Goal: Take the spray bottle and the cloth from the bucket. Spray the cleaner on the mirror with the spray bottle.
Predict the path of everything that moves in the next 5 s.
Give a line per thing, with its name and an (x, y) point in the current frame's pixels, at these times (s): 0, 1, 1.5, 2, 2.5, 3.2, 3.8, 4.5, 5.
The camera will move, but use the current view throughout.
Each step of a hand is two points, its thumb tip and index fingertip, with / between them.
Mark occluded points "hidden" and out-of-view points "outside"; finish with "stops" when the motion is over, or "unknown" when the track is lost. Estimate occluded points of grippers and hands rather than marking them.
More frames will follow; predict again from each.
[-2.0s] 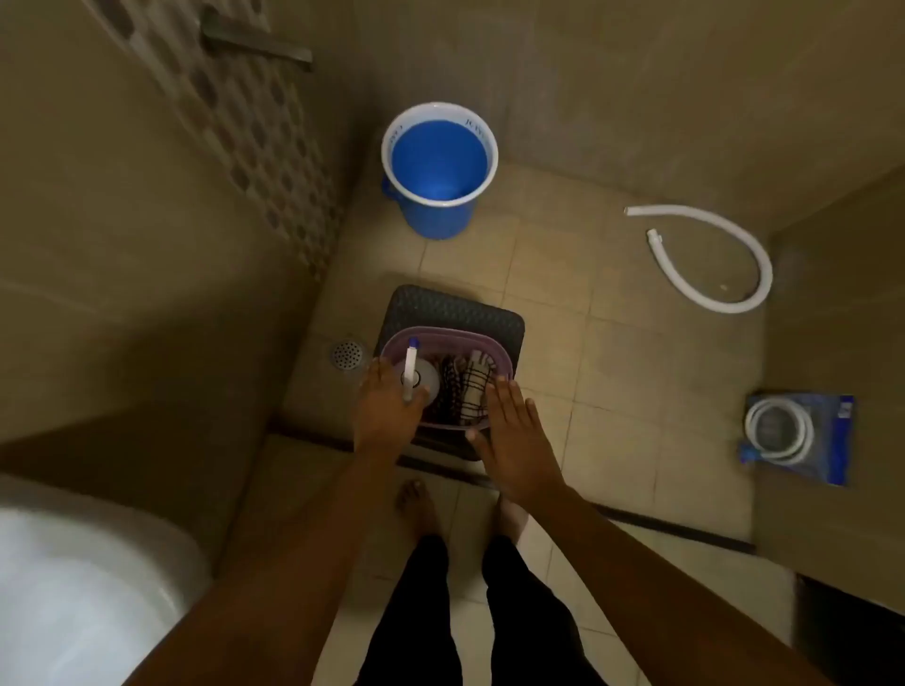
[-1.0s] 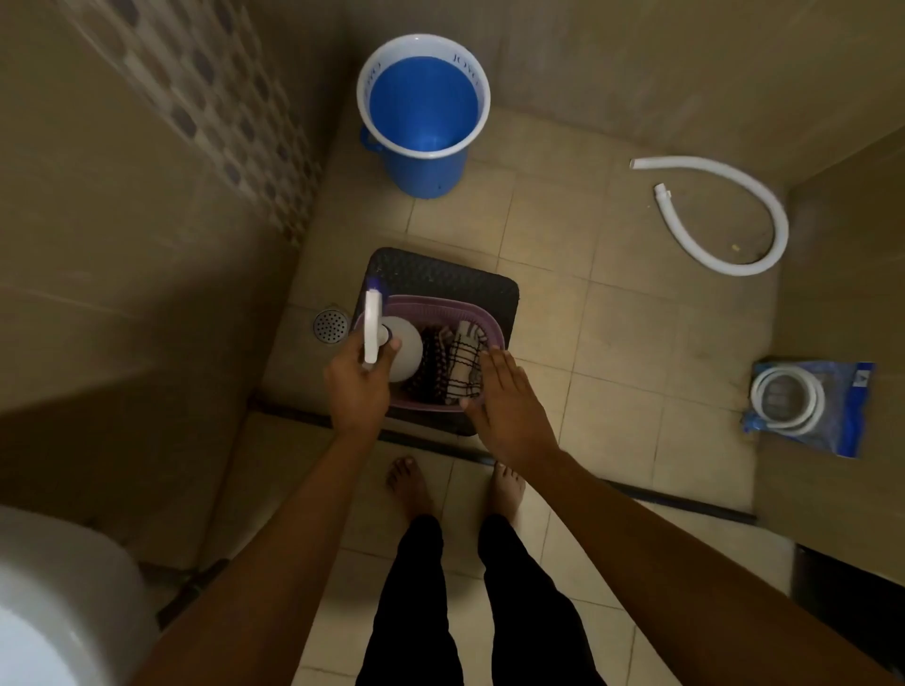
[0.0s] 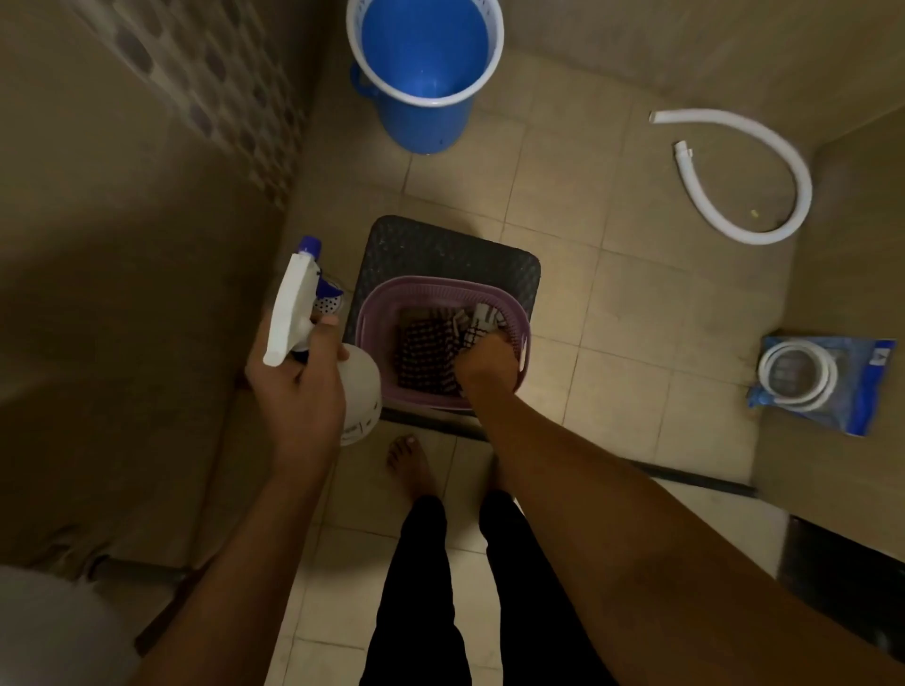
white spray bottle with blue nozzle: (348, 382) (387, 413) outside hidden hidden hidden hidden hidden hidden
beige plaid cloth: (478, 328) (524, 323) (611, 364) hidden hidden hidden hidden hidden hidden
left hand: (325, 318)/(321, 310) (381, 262)/(350, 265) unknown
right hand: (468, 347)/(490, 335) (536, 322)/(543, 301) (839, 207)/(547, 219) unknown

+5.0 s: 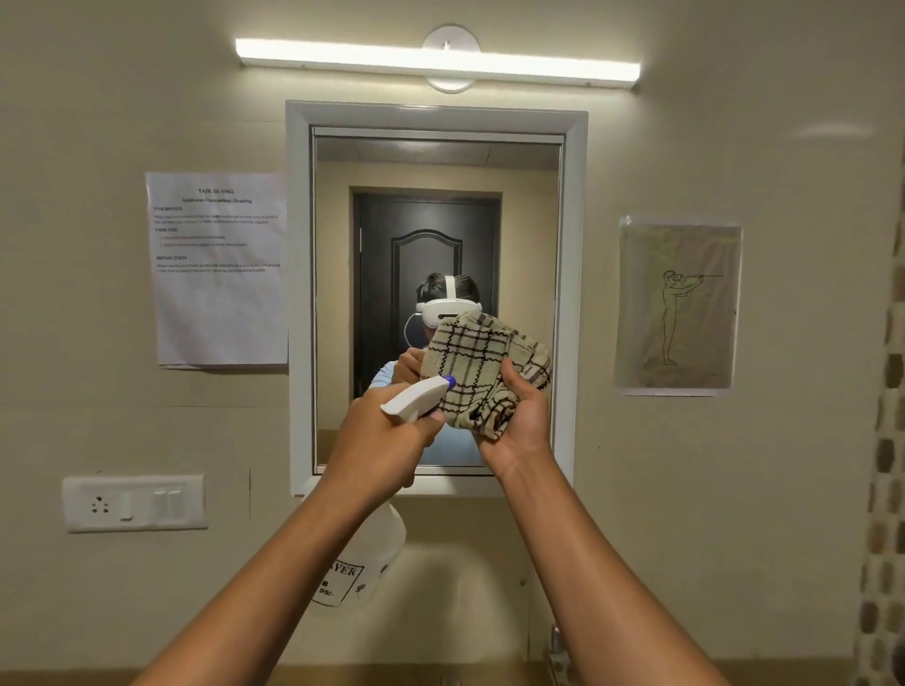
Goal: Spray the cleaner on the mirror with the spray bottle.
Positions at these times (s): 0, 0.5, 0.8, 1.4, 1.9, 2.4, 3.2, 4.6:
white spray bottle with blue nozzle: (368, 539) (365, 534) (376, 516) (448, 336) (483, 328) (336, 325) (409, 418) (360, 518)
beige plaid cloth: (481, 371) (499, 368) (499, 368) (610, 359) (638, 363) (554, 357) (587, 388) (579, 438)
left hand: (439, 406)/(430, 395) (430, 395)/(423, 388) (426, 382)/(416, 359) (478, 222)/(472, 224) (515, 207)/(510, 215) (350, 193)/(337, 201) (431, 290)/(430, 297) (369, 377)/(367, 387)
right hand: (496, 365)/(487, 355) (517, 361)/(507, 347) (517, 360)/(505, 345) (623, 344)/(612, 328) (649, 344)/(643, 328) (567, 342)/(558, 326) (597, 374)/(586, 358) (584, 422)/(567, 406)

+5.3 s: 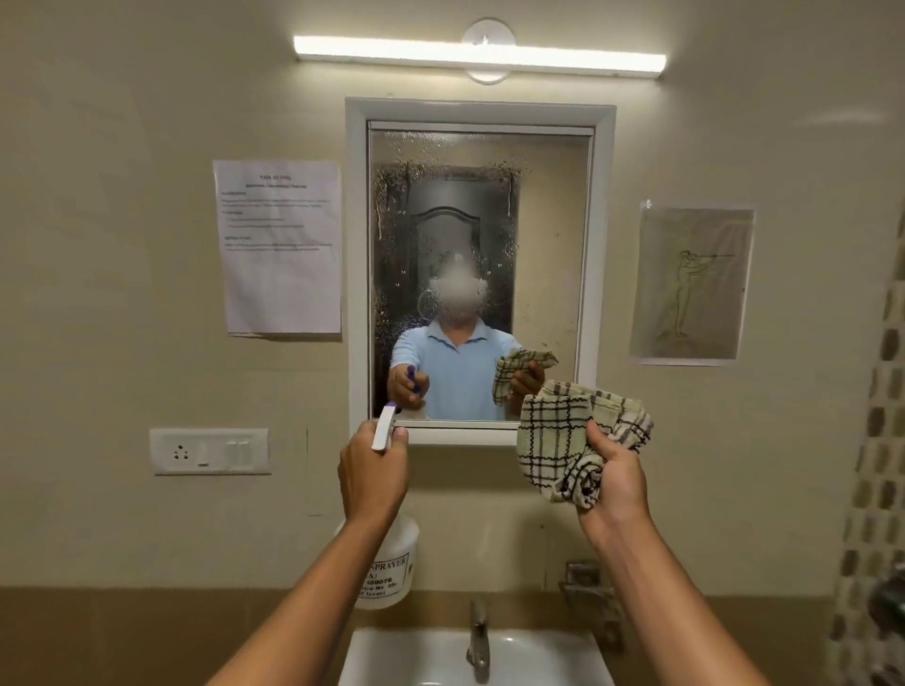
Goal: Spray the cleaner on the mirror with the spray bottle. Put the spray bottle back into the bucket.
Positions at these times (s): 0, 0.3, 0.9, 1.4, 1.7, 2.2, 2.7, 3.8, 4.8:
white spray bottle with blue nozzle: (393, 545) (425, 530) (586, 510) (512, 520) (407, 540) (468, 558) (534, 596) outside outside
beige plaid cloth: (577, 440) (613, 445) (719, 442) (669, 438) (606, 437) (621, 465) (700, 520) outside outside
left hand: (401, 425)/(398, 436) (428, 412)/(426, 418) (590, 399)/(588, 411) (503, 405)/(505, 412) (403, 418)/(404, 428) (473, 442)/(471, 460) (542, 476)/(541, 492) outside outside
right hand: (582, 427)/(569, 412) (618, 431)/(604, 415) (723, 427)/(711, 415) (667, 423)/(660, 410) (608, 425)/(598, 412) (624, 451)/(615, 437) (703, 504)/(693, 494) outside outside

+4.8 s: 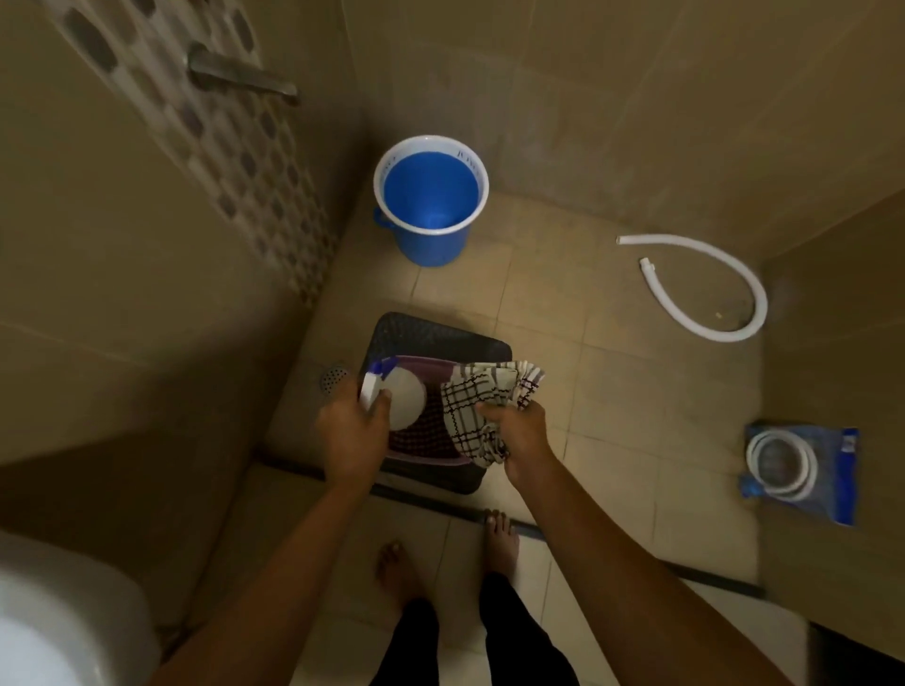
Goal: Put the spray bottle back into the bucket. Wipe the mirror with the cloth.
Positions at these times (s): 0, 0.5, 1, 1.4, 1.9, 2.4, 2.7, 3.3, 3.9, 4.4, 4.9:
white spray bottle with blue nozzle: (399, 395) (399, 410) (400, 406) (408, 409) (399, 421) (399, 421) (399, 421) (399, 421) hidden hidden hidden
beige plaid cloth: (484, 405) (450, 413) (453, 400) (467, 402) (473, 387) (339, 355) outside hidden hidden hidden hidden
left hand: (388, 393)/(372, 392) (392, 403)/(376, 396) (391, 393)/(377, 388) (400, 395)/(384, 390) (398, 376)/(373, 369) (395, 390)/(333, 384) outside unknown
right hand: (474, 411)/(481, 394) (443, 413)/(456, 406) (460, 395)/(466, 397) (469, 399)/(473, 395) (465, 403)/(466, 376) (425, 302)/(319, 315) (36, 457)/outside unknown

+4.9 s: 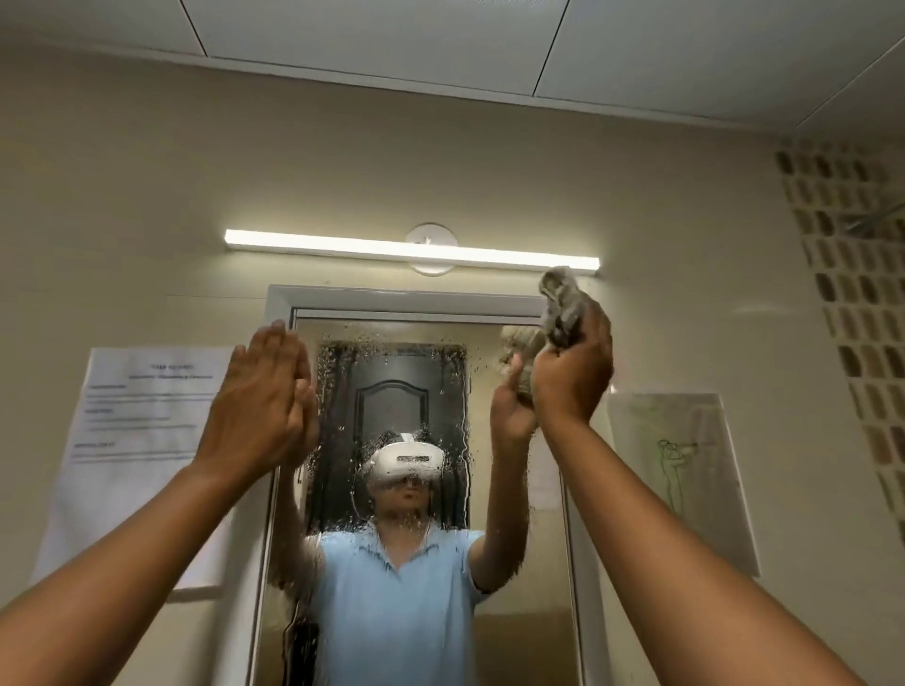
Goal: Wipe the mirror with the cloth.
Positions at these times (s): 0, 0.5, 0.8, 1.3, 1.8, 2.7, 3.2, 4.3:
beige plaid cloth: (560, 311) (495, 347) (399, 350) (327, 359) (472, 364) (457, 368) (324, 388) (501, 402)
left hand: (300, 384)/(287, 331) (288, 385)/(279, 333) (286, 388)/(280, 335) (283, 396)/(274, 338) (279, 399)/(272, 342) (274, 420)/(274, 363) (269, 445)/(273, 386) (257, 498)/(256, 434)
right hand: (556, 340)/(571, 299) (449, 361)/(495, 310) (359, 379)/(385, 310) (303, 403)/(297, 334) (442, 388)/(456, 331) (417, 380)/(453, 327) (292, 425)/(300, 360) (467, 427)/(490, 370)

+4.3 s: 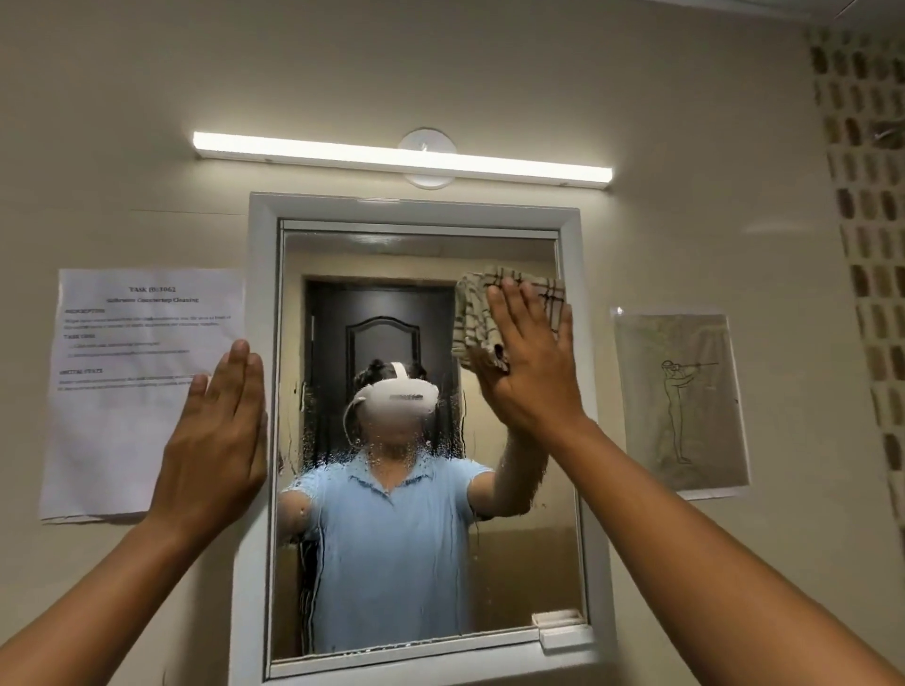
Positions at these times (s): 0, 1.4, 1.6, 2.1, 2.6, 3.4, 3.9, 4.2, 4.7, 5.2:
beige plaid cloth: (509, 320) (322, 422) (362, 432) (516, 395) (499, 451) (307, 479) (421, 492) (519, 458) (518, 515) (314, 523)
left hand: (258, 418)/(251, 355) (272, 436)/(249, 371) (256, 447)/(250, 378) (264, 463)/(253, 394) (253, 479)/(252, 410) (259, 522)/(252, 451) (245, 536)/(241, 458) (252, 539)/(246, 460) (249, 556)/(245, 476) (254, 598)/(256, 520)
right hand: (473, 345)/(497, 287) (298, 467)/(296, 396) (350, 475)/(341, 409) (486, 431)/(508, 368) (452, 482)/(500, 424) (277, 521)/(287, 450) (410, 533)/(403, 464) (496, 498)/(509, 430) (467, 554)/(518, 493) (274, 573)/(295, 492)

